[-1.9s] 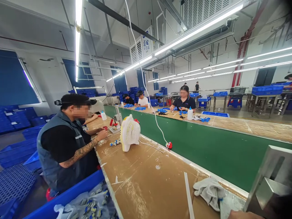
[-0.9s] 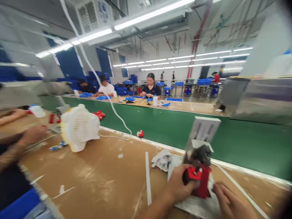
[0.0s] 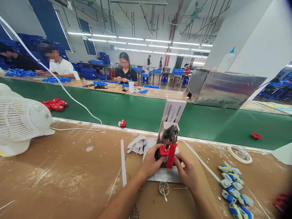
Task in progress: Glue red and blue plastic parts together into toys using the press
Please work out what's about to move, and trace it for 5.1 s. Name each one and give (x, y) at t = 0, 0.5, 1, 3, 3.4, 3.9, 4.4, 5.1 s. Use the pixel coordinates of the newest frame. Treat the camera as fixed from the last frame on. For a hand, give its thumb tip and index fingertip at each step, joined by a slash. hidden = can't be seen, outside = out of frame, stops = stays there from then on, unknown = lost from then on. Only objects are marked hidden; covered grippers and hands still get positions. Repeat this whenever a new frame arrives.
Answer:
red and blue plastic toy: (164, 150) (165, 150) (147, 151) hidden hidden hidden hidden hidden
red press lever: (171, 155) (197, 143) (185, 103) stops
left hand: (165, 156)/(165, 146) (164, 158)/(165, 146) (153, 158)/(147, 148) (135, 184)/(136, 176) (160, 153)/(154, 149) (159, 160)/(155, 148) (156, 157)/(155, 146) (156, 158)/(155, 148)
right hand: (175, 157)/(173, 162) (235, 183)/(211, 142) (202, 180)/(198, 165) (240, 194)/(242, 188) (175, 156)/(176, 150) (171, 164)/(174, 151) stops

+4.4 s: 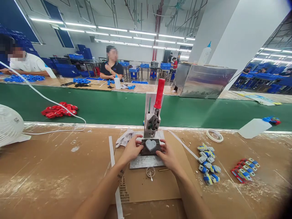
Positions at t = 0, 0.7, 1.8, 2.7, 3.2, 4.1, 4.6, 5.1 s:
pile of red plastic parts: (60, 110) (60, 110) (60, 110) (60, 110) (60, 110) (60, 110) (96, 106) (93, 106)
left hand: (143, 147)/(143, 138) (143, 148)/(142, 140) (144, 147)/(143, 140) (147, 148)/(149, 141) (147, 147)/(150, 141) (116, 131)/(116, 126) (112, 113)/(106, 110) (95, 110)/(91, 109)
right hand: (156, 152)/(159, 141) (157, 151)/(159, 141) (152, 151)/(153, 138) (154, 147)/(153, 140) (152, 150)/(153, 140) (166, 146)/(169, 136) unknown

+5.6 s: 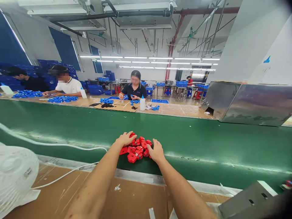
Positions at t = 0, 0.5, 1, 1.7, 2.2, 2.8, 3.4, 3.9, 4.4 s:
pile of red plastic parts: (138, 148) (132, 178) outside (123, 209) outside hidden hidden hidden hidden
left hand: (134, 137)/(131, 134) (137, 155)/(133, 152) (120, 216)/(122, 205) (119, 164)/(120, 159) (135, 191)/(137, 196) unknown
right hand: (148, 144)/(153, 140) (141, 164)/(139, 160) (126, 215)/(130, 209) (141, 146)/(142, 147) (127, 177)/(131, 182) outside outside outside outside

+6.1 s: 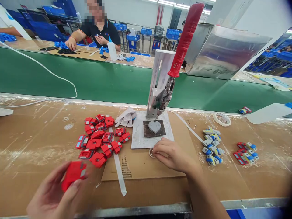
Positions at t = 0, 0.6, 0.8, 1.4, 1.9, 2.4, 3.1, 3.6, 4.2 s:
red plastic toy body: hidden (121, 128) (125, 131) (143, 144) (130, 137) (146, 154) (144, 156) (140, 153) (136, 145)
cotton swab: hidden (159, 149) (158, 148) (169, 142) (174, 140) (163, 148) (154, 149) (156, 147) (157, 150)
right hand: (155, 154)/(153, 157) (160, 147)/(162, 148) (160, 146)/(162, 146) (170, 141)/(176, 141) (177, 138)/(182, 140) (167, 145)/(172, 147) (157, 149)/(163, 149) (159, 146)/(165, 149) (158, 150)/(157, 152)

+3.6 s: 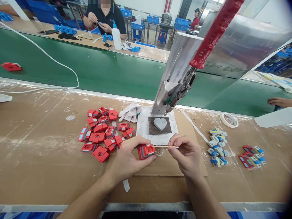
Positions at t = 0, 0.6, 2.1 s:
red plastic toy body: (146, 151) (141, 142) (148, 148)
left hand: (155, 155)/(151, 147) (149, 147)/(146, 137) (151, 151)/(154, 144)
right hand: (168, 146)/(174, 149) (164, 148)/(164, 151) (166, 145)/(172, 146)

